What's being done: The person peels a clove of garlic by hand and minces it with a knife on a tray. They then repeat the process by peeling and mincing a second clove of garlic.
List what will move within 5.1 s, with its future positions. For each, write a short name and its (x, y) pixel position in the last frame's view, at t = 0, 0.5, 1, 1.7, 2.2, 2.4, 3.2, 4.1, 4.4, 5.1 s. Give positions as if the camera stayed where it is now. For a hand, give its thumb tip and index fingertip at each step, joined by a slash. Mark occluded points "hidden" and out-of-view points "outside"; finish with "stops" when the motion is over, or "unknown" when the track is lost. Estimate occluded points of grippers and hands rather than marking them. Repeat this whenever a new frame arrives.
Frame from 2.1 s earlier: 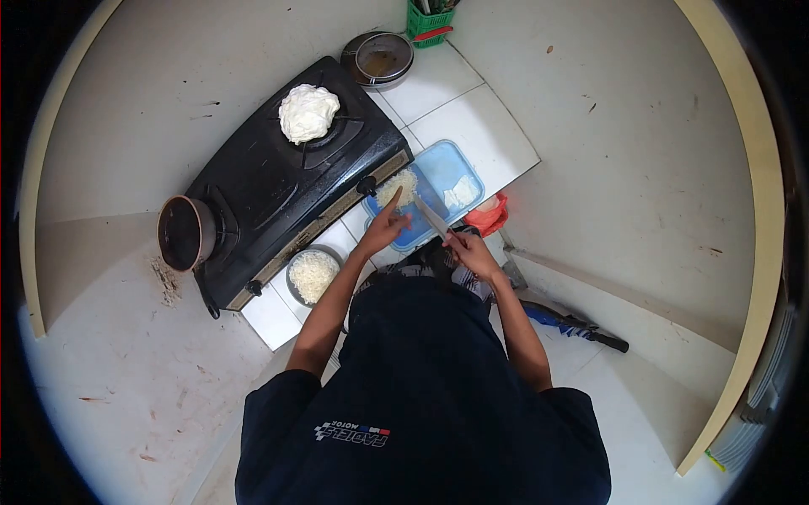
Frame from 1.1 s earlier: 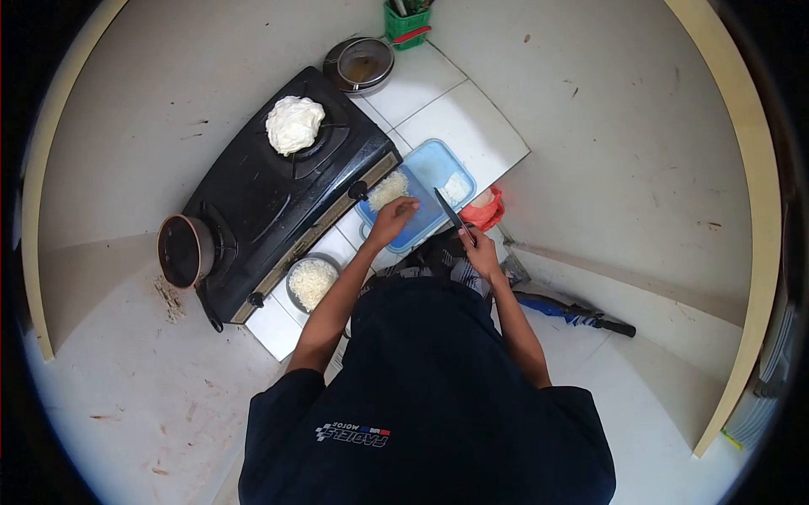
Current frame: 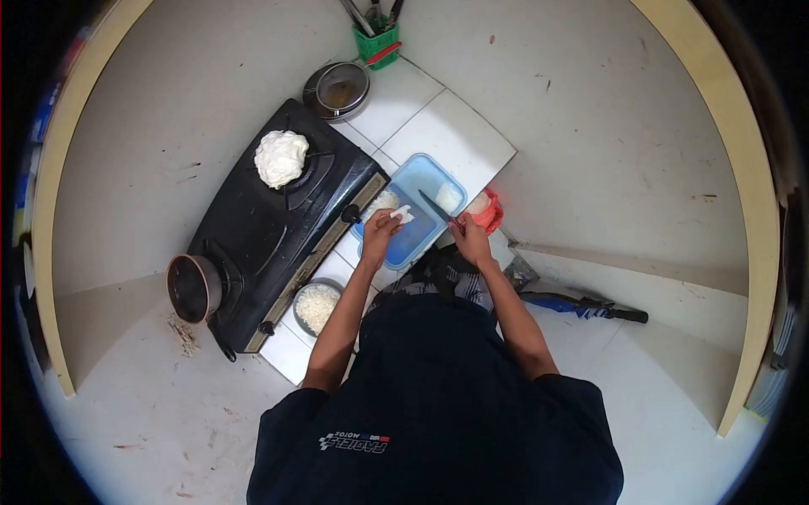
small white cabbage leaf piece: (402, 215) (390, 224) (393, 223) (408, 237) (407, 239) (408, 239) (412, 229) (409, 224) (404, 232) (387, 241)
left hand: (399, 218)/(397, 213) (384, 230)/(383, 221) (390, 227)/(389, 218) (400, 233)/(403, 228) (403, 240)/(405, 235) (402, 242)/(404, 234) (411, 234)/(410, 230) (394, 231)/(400, 223) (402, 238)/(407, 224) (391, 249)/(394, 237)
right hand: (451, 225)/(460, 225) (440, 216)/(446, 212) (445, 215)/(452, 209) (413, 232)/(412, 232) (410, 240)/(413, 236) (409, 239)/(412, 234) (415, 227)/(416, 223) (411, 229)/(411, 217) (412, 235)/(418, 218) (446, 224)/(453, 211)

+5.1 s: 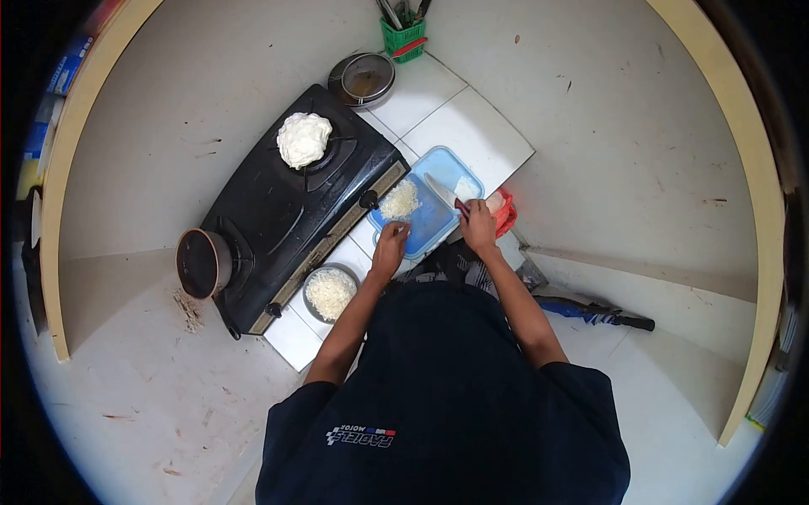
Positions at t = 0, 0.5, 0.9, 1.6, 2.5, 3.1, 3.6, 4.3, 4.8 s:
kitchen knife with dark red handle: (451, 199) (451, 212) (425, 238) (424, 241) stops
right hand: (462, 217)/(470, 204) (459, 231)/(463, 218) (435, 256)/(444, 251) (430, 256)/(440, 252) (428, 257)/(438, 251) (430, 257)/(440, 253) (427, 257)/(437, 253) stops

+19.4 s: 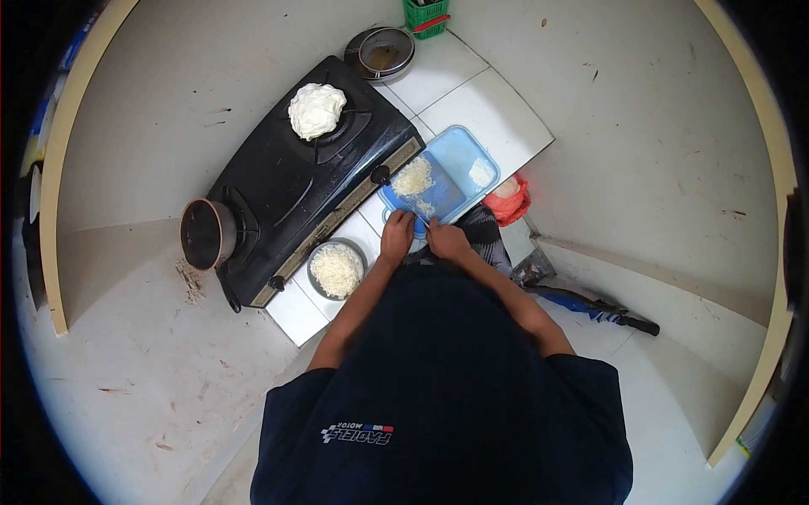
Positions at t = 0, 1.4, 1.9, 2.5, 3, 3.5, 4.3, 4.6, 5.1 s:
kitchen knife with dark red handle: (425, 222) (436, 187) (441, 181) (513, 198) (524, 230) (496, 199) (454, 158) (459, 163) (459, 163)
broad white cabbage leaf piece: (482, 172) (482, 172) (482, 172) (482, 172) (483, 175) (455, 166) (422, 171) (434, 185) (429, 207)
left hand: (412, 220)/(413, 216) (401, 215)/(394, 203) (426, 214)/(420, 179) (450, 188)/(452, 171) (479, 174)/(475, 163) (447, 162)/(450, 158) (404, 175)/(408, 168) (420, 185)/(422, 182) (414, 203)/(412, 201)
right hand: (426, 232)/(436, 225) (447, 188)/(447, 179) (458, 187)/(459, 175) (506, 202)/(510, 201) (519, 245)/(520, 251) (496, 203)/(505, 199) (452, 169)/(451, 165) (443, 177)/(438, 165) (438, 198)/(432, 190)

